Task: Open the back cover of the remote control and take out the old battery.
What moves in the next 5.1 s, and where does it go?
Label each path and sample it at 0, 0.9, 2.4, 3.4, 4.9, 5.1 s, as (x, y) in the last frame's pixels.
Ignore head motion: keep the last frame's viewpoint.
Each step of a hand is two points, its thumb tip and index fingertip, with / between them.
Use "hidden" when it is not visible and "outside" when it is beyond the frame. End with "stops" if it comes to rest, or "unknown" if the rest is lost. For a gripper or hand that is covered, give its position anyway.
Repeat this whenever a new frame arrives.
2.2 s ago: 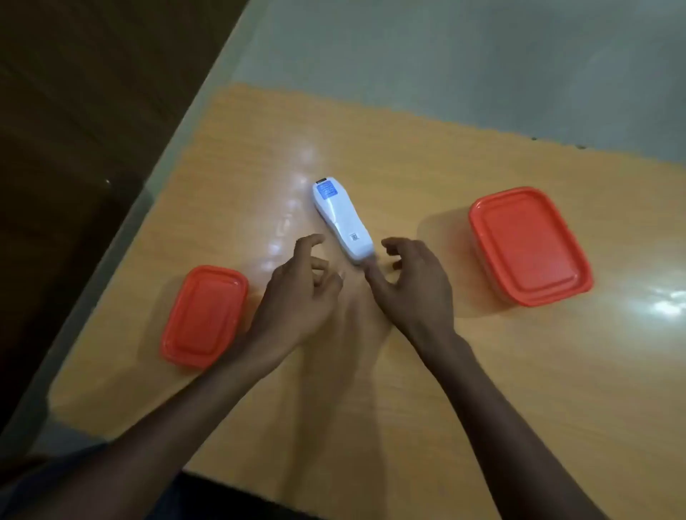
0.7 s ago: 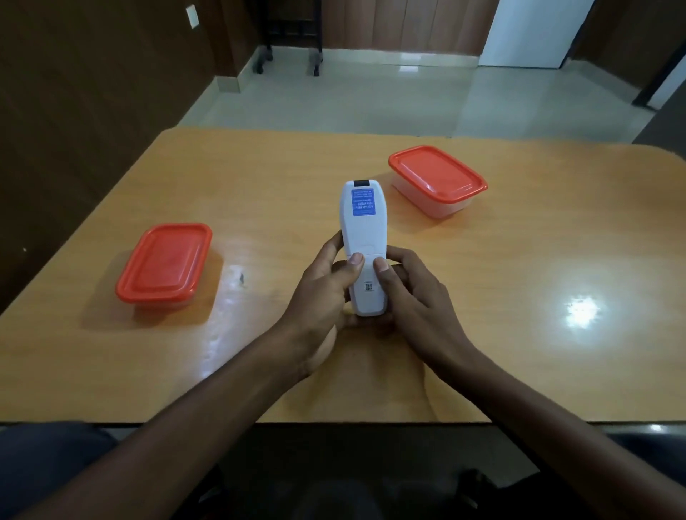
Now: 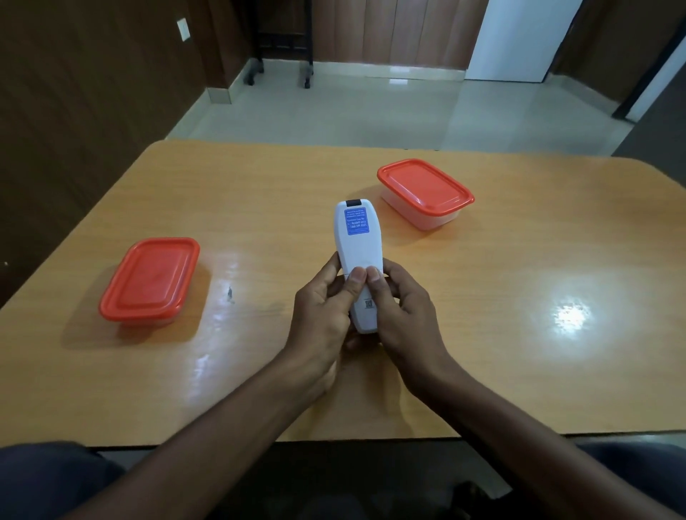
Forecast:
white remote control: (359, 263) (318, 260) (327, 285) (311, 293) stops
white battery cover: (366, 303) (378, 299) (433, 285) stops
red battery: hidden (339, 289) (319, 304) hidden hidden hidden
red battery: hidden (344, 283) (326, 303) hidden hidden hidden
left hand: (363, 267)/(352, 243) (331, 253)/(314, 248) (342, 338)/(324, 285) (332, 342)/(321, 308) (340, 335)/(329, 292) (340, 338)/(330, 301)
right hand: (372, 269)/(364, 255) (351, 308)/(371, 270) (447, 240)/(434, 225) (320, 288)/(327, 285) (333, 296)/(338, 288) (324, 300)/(344, 291)

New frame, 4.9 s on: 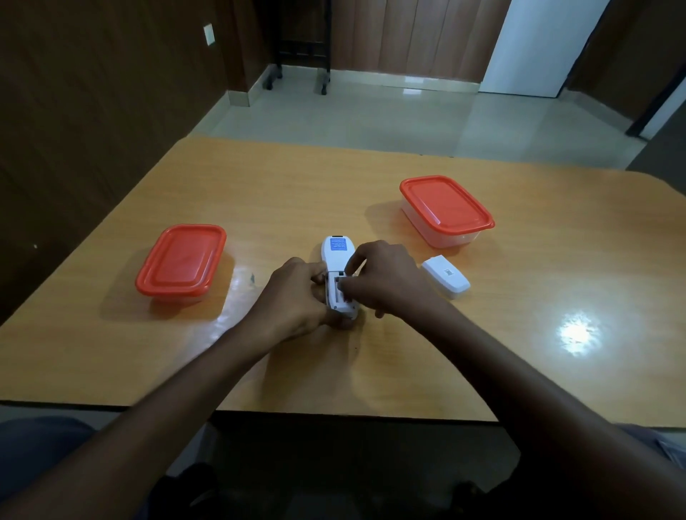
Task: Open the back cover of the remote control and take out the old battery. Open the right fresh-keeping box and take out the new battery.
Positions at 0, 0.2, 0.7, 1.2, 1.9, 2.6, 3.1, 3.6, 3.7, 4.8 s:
white remote control: (339, 274) (340, 273) (340, 274) (346, 277) (381, 293) stops
large red lid: (446, 205) (446, 205) (446, 205) (446, 205) (435, 182) (377, 233) (388, 223) (397, 228) (402, 223) (377, 237)
large clear plastic box: (442, 226) (442, 226) (442, 226) (442, 226) (431, 207) (371, 226) (386, 211) (397, 196) (403, 191) (380, 221)
left hand: (355, 320)/(345, 280) (356, 322)/(346, 289) (358, 326)/(344, 291) (356, 326)/(338, 291) (395, 252)/(372, 243) (380, 247)/(339, 218) (383, 227)/(338, 211) (393, 252)/(344, 207) (396, 240)/(353, 206) (331, 208)/(360, 217)
right hand: (349, 283)/(355, 277) (341, 287)/(361, 279) (341, 284)/(359, 281) (381, 281)/(389, 282) (438, 238)/(437, 230) (406, 243)/(436, 206) (410, 230)/(450, 212) (409, 245)/(453, 220) (413, 242)/(461, 211) (403, 245)/(447, 209)

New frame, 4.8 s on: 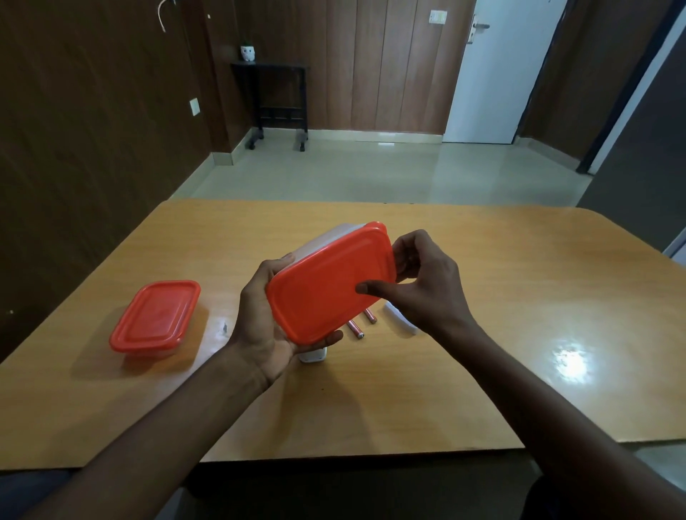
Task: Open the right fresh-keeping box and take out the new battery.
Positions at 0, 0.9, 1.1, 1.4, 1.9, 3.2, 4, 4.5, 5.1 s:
red battery: (355, 329) (355, 329) (355, 329) (355, 329) (355, 329) hidden (411, 323) (457, 337) (523, 356)
red battery: (370, 315) (370, 315) (370, 315) (370, 315) (370, 315) (370, 315) (465, 307) (485, 334) (485, 334)
large red lid: (331, 283) (419, 237) (429, 274) (428, 272) (428, 272) (428, 272) (428, 272) (428, 272) (434, 267)
large clear plastic box: (325, 270) (325, 277) (333, 284) (349, 288) (465, 330) (487, 342) stops
left hand: (290, 260)/(317, 266) (290, 257)/(322, 275) (298, 261)/(330, 281) (305, 265)/(346, 287) (401, 341)/(419, 340) (358, 362)/(361, 340) (414, 326)/(414, 310) (467, 319)/(459, 307) (418, 277)/(396, 259)
right hand: (357, 288)/(392, 254) (451, 259)/(436, 237) (455, 298)/(442, 297) (428, 257)/(416, 271) (494, 289)/(476, 275) (369, 310)/(361, 303) (468, 308)/(471, 298) (487, 311)/(482, 303) (465, 267)/(467, 274)

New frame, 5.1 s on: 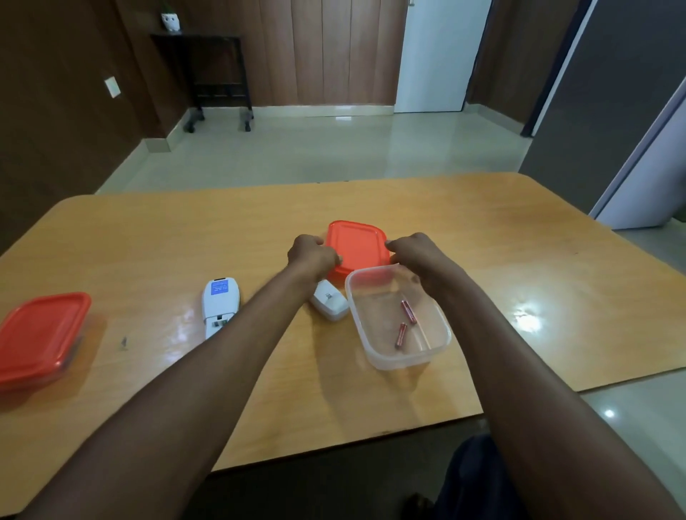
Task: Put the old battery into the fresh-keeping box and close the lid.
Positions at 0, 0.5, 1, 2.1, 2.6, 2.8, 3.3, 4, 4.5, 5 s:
large red lid: (358, 248) (398, 216) (408, 308) (394, 313) (399, 313) (398, 314) (399, 320) (396, 329) (400, 331) (335, 272)
large clear plastic box: (397, 316) (397, 316) (397, 316) (393, 345) (398, 342) (397, 343) (396, 349) (393, 356) (399, 359) (336, 285)
left hand: (340, 260)/(320, 243) (357, 245)/(366, 229) (346, 294)/(367, 280) (369, 322)/(355, 304) (371, 319)/(359, 300) (370, 320)/(358, 300) (364, 320)/(365, 302) (364, 313)/(373, 299) (360, 301)/(358, 314) (286, 234)/(302, 246)
right hand: (385, 245)/(392, 252) (454, 204)/(432, 215) (429, 293)/(437, 290) (423, 293)/(425, 297) (408, 248)/(418, 272) (409, 249)/(416, 274) (376, 256)/(382, 267) (370, 260)/(382, 276) (412, 260)/(432, 283) (376, 226)/(367, 231)

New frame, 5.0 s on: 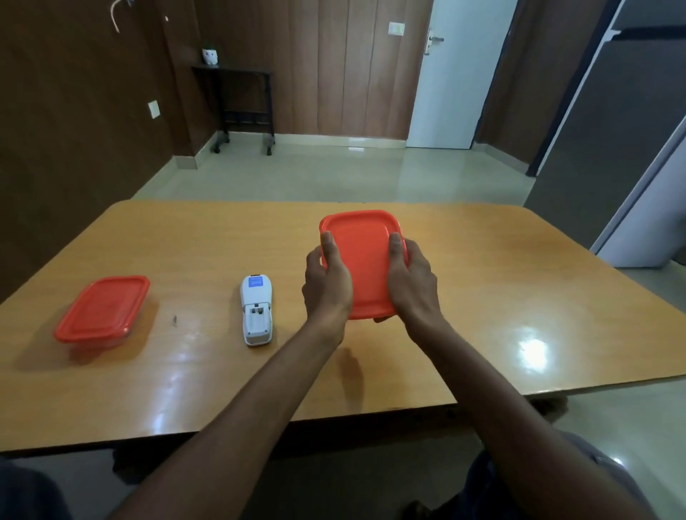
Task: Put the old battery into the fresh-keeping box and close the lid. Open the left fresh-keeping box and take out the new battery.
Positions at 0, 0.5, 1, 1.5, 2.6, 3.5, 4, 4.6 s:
large red lid: (364, 264) (352, 253) (354, 277) (383, 254) (519, 207) stops
large clear plastic box: (364, 274) (352, 264) (354, 285) (380, 278) (515, 218) stops
small red lid: (103, 308) (103, 308) (103, 308) (103, 308) (103, 308) (103, 308) (103, 308) (223, 281)
small clear plastic box: (107, 327) (107, 327) (107, 327) (107, 327) (107, 327) (107, 327) (107, 327) (214, 302)
left hand: (324, 234)/(332, 248) (317, 256)/(318, 260) (310, 230)/(323, 263) (351, 247)/(354, 258) (490, 233)/(492, 233) (340, 270)/(345, 269) (27, 327)/(12, 308) (176, 262)/(199, 270)
right hand: (397, 232)/(387, 239) (409, 239)/(391, 250) (394, 219)/(385, 262) (416, 257)/(432, 259) (551, 209)/(543, 209) (377, 259)/(376, 264) (96, 322)/(114, 313) (226, 303)/(225, 283)

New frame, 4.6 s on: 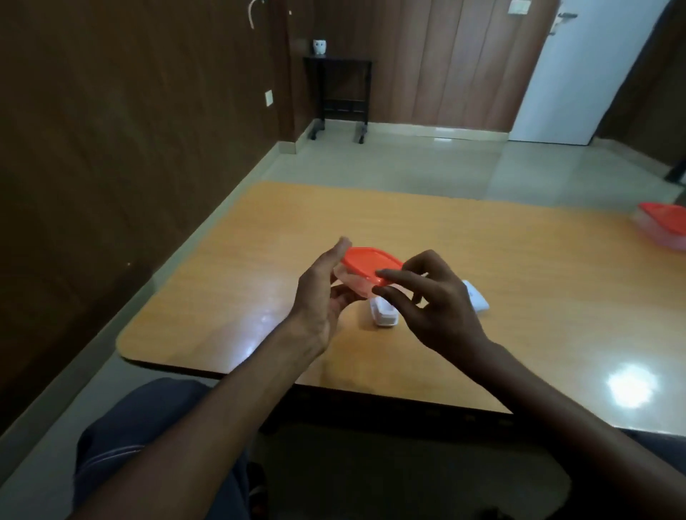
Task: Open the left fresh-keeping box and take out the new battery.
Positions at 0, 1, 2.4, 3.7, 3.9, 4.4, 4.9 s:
small red lid: (372, 264) (411, 268) (503, 275) stops
small clear plastic box: (362, 281) (403, 288) (431, 284) (544, 340) (533, 330) stops
dark green battery: hidden hidden (455, 290) (543, 341) (532, 333) (521, 323) (437, 313)
dark green battery: hidden hidden (461, 283) (536, 322) (528, 313) stops
left hand: (349, 242)/(357, 251) (376, 252)/(410, 249) (396, 251)/(434, 266) (516, 357)/(513, 330) (507, 349)/(500, 318) (470, 339)/(473, 316) (438, 349)/(428, 337)
right hand: (384, 284)/(384, 266) (417, 276)/(410, 265) (540, 288)/(538, 289) (558, 323)/(545, 308) (547, 316)/(539, 301) (526, 321)/(514, 314) (432, 311)/(429, 298)

